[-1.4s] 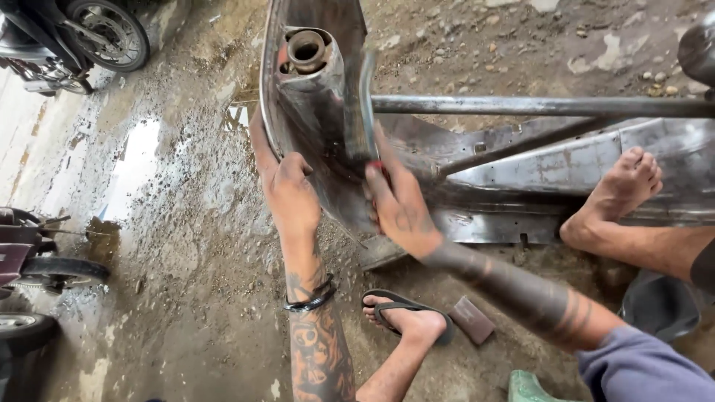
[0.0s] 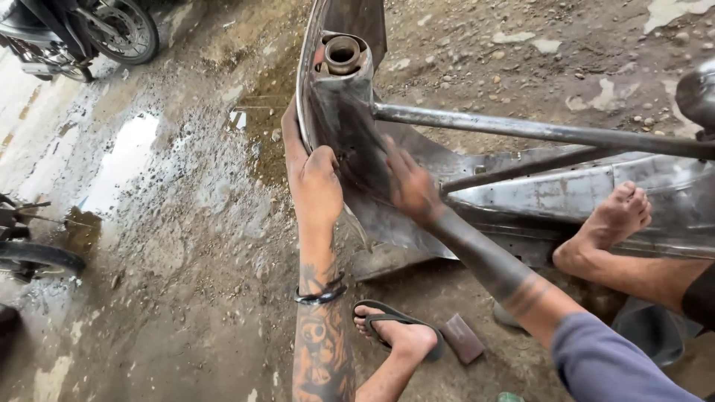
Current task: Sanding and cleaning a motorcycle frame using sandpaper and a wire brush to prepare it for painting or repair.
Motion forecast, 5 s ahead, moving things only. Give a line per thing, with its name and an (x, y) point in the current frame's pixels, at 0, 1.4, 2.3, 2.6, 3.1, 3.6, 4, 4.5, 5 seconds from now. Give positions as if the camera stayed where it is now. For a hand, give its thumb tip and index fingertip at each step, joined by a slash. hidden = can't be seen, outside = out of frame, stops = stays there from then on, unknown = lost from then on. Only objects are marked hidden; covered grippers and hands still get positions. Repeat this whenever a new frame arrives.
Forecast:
wire brush with red handle: (385, 156) (393, 118) (392, 129) (389, 123) (387, 100) (387, 108) (394, 75) (386, 127) (389, 90)
left hand: (326, 160)/(301, 88) (325, 163)/(298, 93) (333, 154)/(315, 121) (334, 145)/(324, 159) (315, 150)/(316, 139) (321, 150)/(313, 128) (318, 148)/(304, 139) (325, 161)/(304, 101) (314, 147)/(314, 173)
right hand: (391, 171)/(385, 144) (391, 145)/(394, 98) (394, 149)/(391, 109) (388, 147)/(395, 105) (383, 125)/(400, 86) (387, 125)/(397, 85) (390, 103)/(395, 60) (386, 144)/(391, 98) (383, 117)/(394, 75)

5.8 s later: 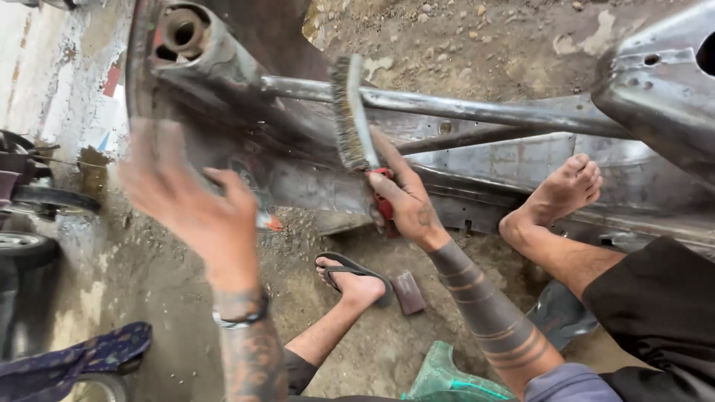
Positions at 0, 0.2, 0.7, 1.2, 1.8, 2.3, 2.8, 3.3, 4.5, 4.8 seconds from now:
wire brush with red handle: (363, 145) (387, 134) (367, 176) (326, 267) (319, 323) (334, 316) (346, 304) (377, 235) (231, 147) (236, 114)
left hand: (206, 169)/(173, 125) (296, 155)/(285, 106) (315, 168)/(292, 115) (342, 319)/(342, 283) (301, 305)/(313, 290) (309, 304)/(309, 296) (315, 303)/(314, 295) (350, 304)/(342, 264) (194, 216)/(221, 204) (212, 182)/(238, 166)
right hand: (372, 176)/(372, 130) (394, 165)/(382, 136) (378, 202)/(364, 185) (345, 287)/(328, 265) (330, 339)/(325, 310) (355, 344)/(347, 317) (367, 323)/(368, 305) (383, 259)/(377, 264) (254, 165)/(270, 115) (261, 147)/(282, 93)

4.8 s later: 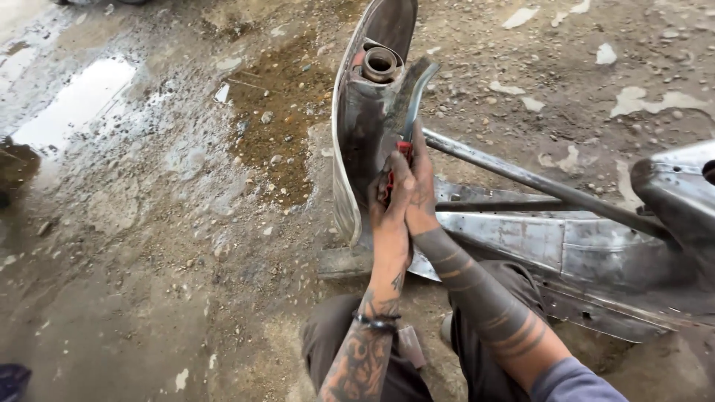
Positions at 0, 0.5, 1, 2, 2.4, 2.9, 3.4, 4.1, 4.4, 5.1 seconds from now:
wire brush with red handle: (407, 128) (409, 124) (414, 142) (418, 111) (417, 118) (406, 139) (408, 142) (401, 158) stops
left hand: (404, 171)/(394, 169) (414, 178)/(396, 170) (439, 206)/(405, 188) (373, 205)/(318, 168) (359, 180)/(330, 146) (362, 183)/(331, 147) stops
right hand: (401, 161)/(425, 126) (403, 150)/(422, 111) (418, 170)/(427, 132) (408, 132)/(421, 107) (406, 144)/(418, 107) (395, 158)/(413, 120) (400, 156)/(416, 121) (394, 175)/(408, 136) (387, 176)/(407, 133) (404, 145)/(417, 108)

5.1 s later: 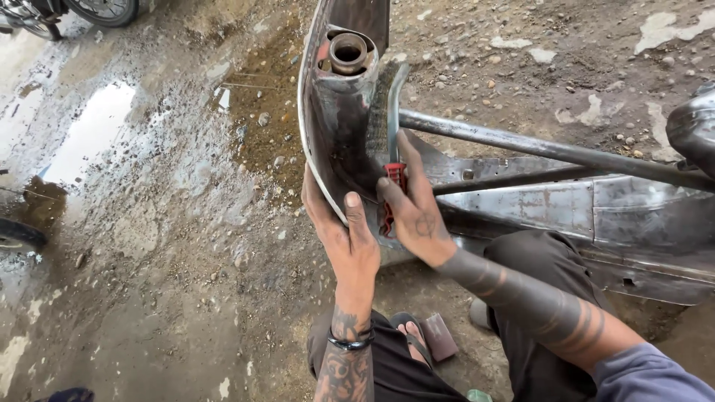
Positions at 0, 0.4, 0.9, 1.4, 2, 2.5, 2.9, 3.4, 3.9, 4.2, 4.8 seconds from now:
wire brush with red handle: (392, 148) (395, 127) (394, 136) (402, 96) (399, 110) (390, 166) (395, 130) (395, 143) (401, 101) (400, 115) (397, 145)
left hand: (346, 198)/(305, 160) (347, 196)/(306, 160) (349, 195)/(309, 161) (348, 196)/(308, 163) (349, 195)/(306, 164) (360, 204)/(308, 164) (345, 205)/(307, 162) (354, 202)/(315, 162) (347, 197)/(316, 166) (349, 198)/(318, 167) (353, 195)/(313, 170)
right hand: (392, 136)/(401, 92) (383, 158)/(397, 108) (382, 165)/(399, 113) (384, 134)/(400, 91) (387, 145)/(399, 102) (384, 178)/(398, 126) (383, 160)/(398, 116) (390, 129)/(399, 87) (388, 132)/(400, 100) (392, 143)/(401, 106) (394, 170)/(399, 121)

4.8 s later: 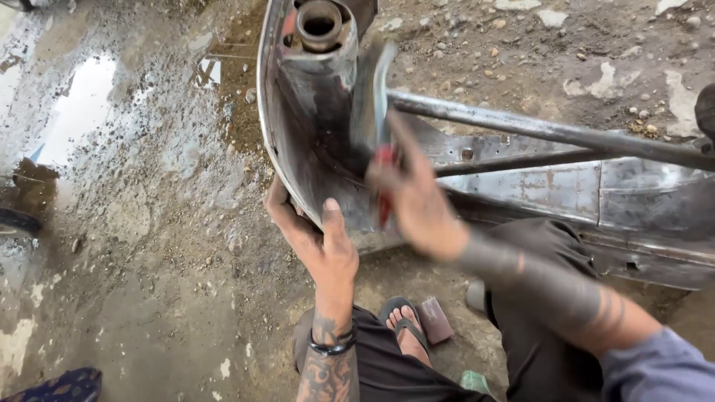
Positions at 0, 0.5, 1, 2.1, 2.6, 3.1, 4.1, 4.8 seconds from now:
wire brush with red handle: (381, 134) (385, 100) (390, 91) (383, 107) (387, 94) (382, 150) (381, 142) (392, 86)
left hand: (328, 198)/(283, 168) (329, 202)/(289, 173) (335, 206)/(291, 176) (327, 208)/(275, 183) (332, 208)/(281, 182) (326, 213)/(267, 192) (327, 217)/(269, 190) (330, 208)/(283, 193)
right hand: (377, 166)/(384, 104) (381, 136)/(388, 83) (382, 120)/(391, 79) (373, 133)/(388, 87) (377, 128)/(389, 80) (380, 151)/(390, 100) (374, 167)/(390, 111) (381, 119)/(392, 72)

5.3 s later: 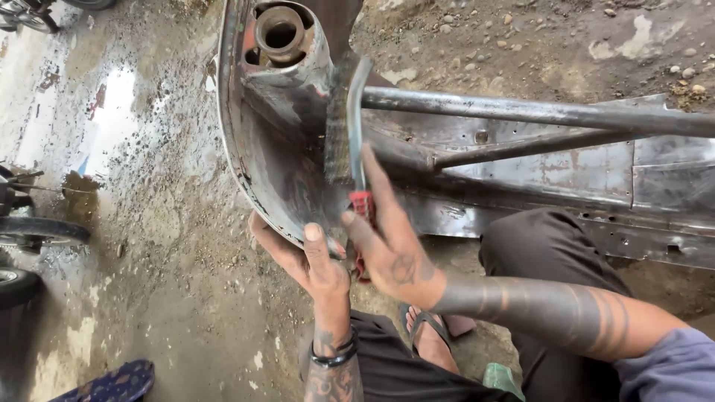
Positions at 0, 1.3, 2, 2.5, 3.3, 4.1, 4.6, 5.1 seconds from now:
wire brush with red handle: (356, 171) (353, 178) (357, 132) (355, 139) (361, 93) (353, 175) (366, 84) (353, 133)
right hand: (349, 182)/(369, 117) (338, 189)/(364, 117) (343, 168)/(362, 94) (338, 159)/(364, 87) (344, 136)/(368, 67) (341, 182)/(365, 109) (353, 134)/(370, 67) (341, 164)/(361, 96)

